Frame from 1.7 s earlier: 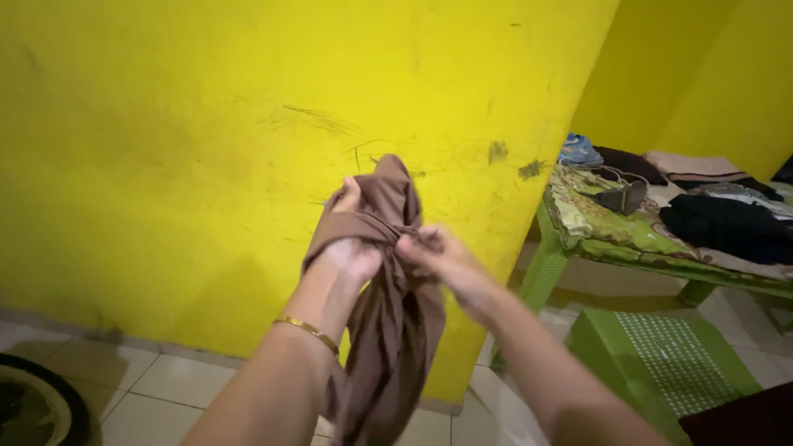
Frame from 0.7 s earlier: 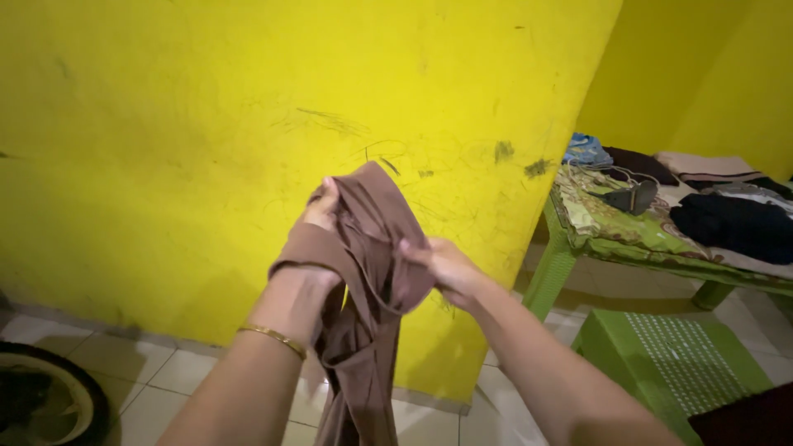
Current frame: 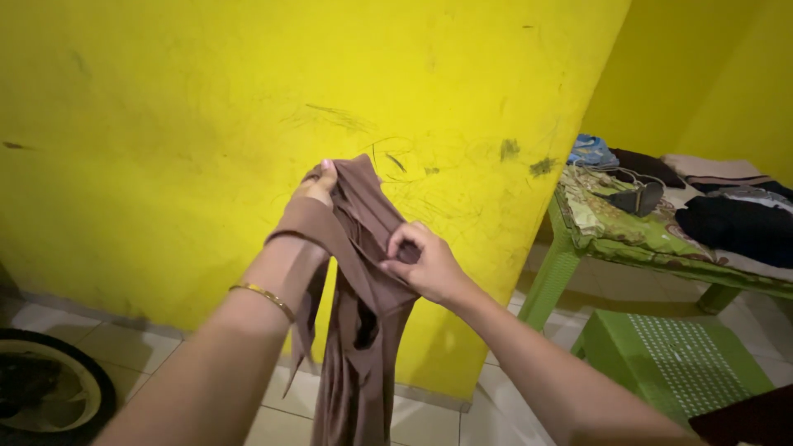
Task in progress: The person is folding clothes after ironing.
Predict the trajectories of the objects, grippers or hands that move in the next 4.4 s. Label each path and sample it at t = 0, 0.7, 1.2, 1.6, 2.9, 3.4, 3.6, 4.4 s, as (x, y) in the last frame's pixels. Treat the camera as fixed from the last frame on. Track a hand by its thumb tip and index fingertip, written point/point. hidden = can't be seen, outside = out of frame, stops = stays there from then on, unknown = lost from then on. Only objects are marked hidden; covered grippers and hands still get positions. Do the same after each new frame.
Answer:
mauve-brown garment: (364, 297) (376, 280) (376, 283) (411, 281) (394, 311) (382, 297) (369, 297) (363, 290)
left hand: (327, 160)/(342, 168) (357, 194)/(352, 182) (332, 193)/(321, 185) (399, 336)/(419, 294) (415, 164)/(407, 180) (406, 176)/(396, 210) (399, 168)/(406, 174) (327, 104)/(336, 110)
right hand: (389, 259)/(391, 256) (419, 170)/(416, 150) (457, 182)/(444, 178) (444, 140)/(417, 140) (389, 216)/(420, 178) (398, 184)/(384, 180) (402, 188)/(402, 165) (397, 250)/(396, 223)

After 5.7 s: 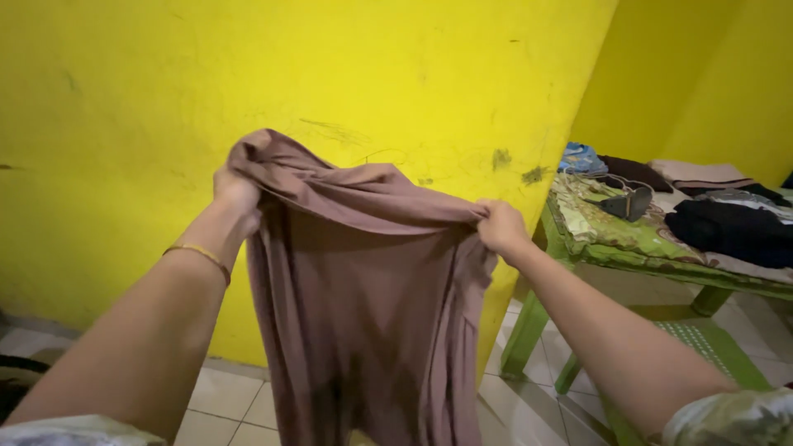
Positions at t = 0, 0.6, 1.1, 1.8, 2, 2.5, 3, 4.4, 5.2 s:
mauve-brown garment: (367, 297) (382, 244) (381, 282) (388, 281) (387, 270) (385, 282) (403, 263) (412, 279) (407, 330)
left hand: (248, 146)/(265, 142) (279, 69)/(327, 61) (320, 163)/(358, 181) (368, 182)/(361, 160) (365, 177)/(372, 155) (368, 153)/(360, 155) (354, 138)/(368, 164) (306, 104)/(412, 127) (310, 187)/(379, 214)
right hand: (482, 226)/(466, 216) (412, 124)/(389, 116) (393, 182)/(377, 172) (435, 178)/(420, 167) (434, 177)/(419, 161) (398, 159)/(408, 151) (411, 160)/(400, 140) (469, 200)/(410, 212) (409, 273)/(394, 281)

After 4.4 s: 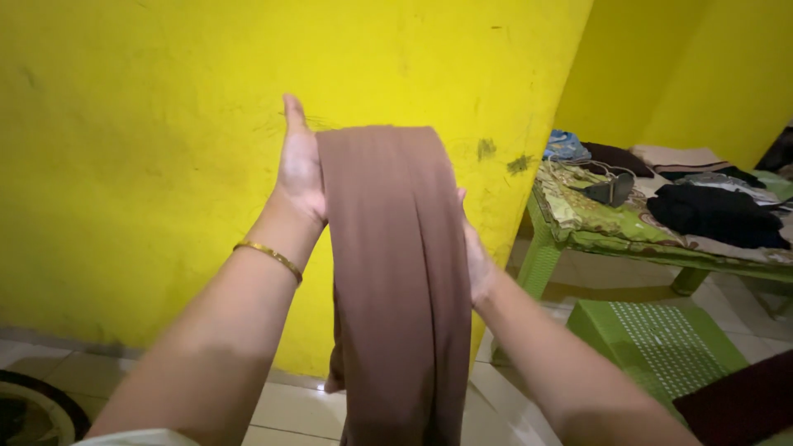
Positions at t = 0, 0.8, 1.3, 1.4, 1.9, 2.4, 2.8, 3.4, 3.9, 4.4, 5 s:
mauve-brown garment: (399, 273) (397, 322) (404, 313) (401, 308) (414, 332) (432, 330) (414, 349) (435, 296) (430, 275) (384, 283) (381, 311)
left hand: (282, 95)/(394, 116) (293, 182)/(365, 206) (321, 208)/(378, 255) (359, 205)/(400, 244) (420, 234)/(435, 249) (394, 207)/(417, 222) (398, 237)/(405, 258) (364, 268)/(417, 356) (330, 257)/(402, 251) (329, 237)/(405, 225) (356, 236)/(411, 232)
right hand: (454, 191)/(395, 205) (396, 266)/(382, 274) (414, 202)/(397, 213) (415, 194)/(404, 203) (455, 197)/(486, 203) (473, 225)/(417, 246) (437, 291)/(415, 295) (464, 214)/(447, 220) (466, 238)/(445, 246) (387, 360)/(391, 247) (434, 324)/(395, 295)

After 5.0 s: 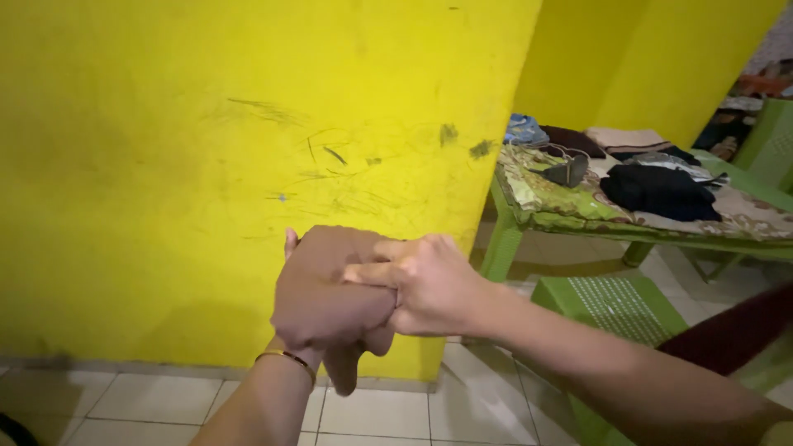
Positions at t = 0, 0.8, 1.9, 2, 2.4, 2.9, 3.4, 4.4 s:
mauve-brown garment: (337, 291) (526, 259) (699, 257) (708, 262) (700, 250) (686, 198) (675, 181) (670, 184)
left hand: (309, 217)/(366, 211) (436, 205)/(515, 234) (641, 226)/(677, 265) (653, 223)/(688, 264) (658, 196)/(684, 241) (671, 185)/(669, 200) (659, 170)/(650, 187) (682, 185)/(678, 169)
right hand: (389, 300)/(349, 273) (550, 214)/(504, 214) (736, 240)/(689, 247) (747, 241)/(699, 248) (727, 243)/(702, 245) (718, 199)/(707, 201) (700, 199)/(691, 201) (688, 177)/(689, 173)

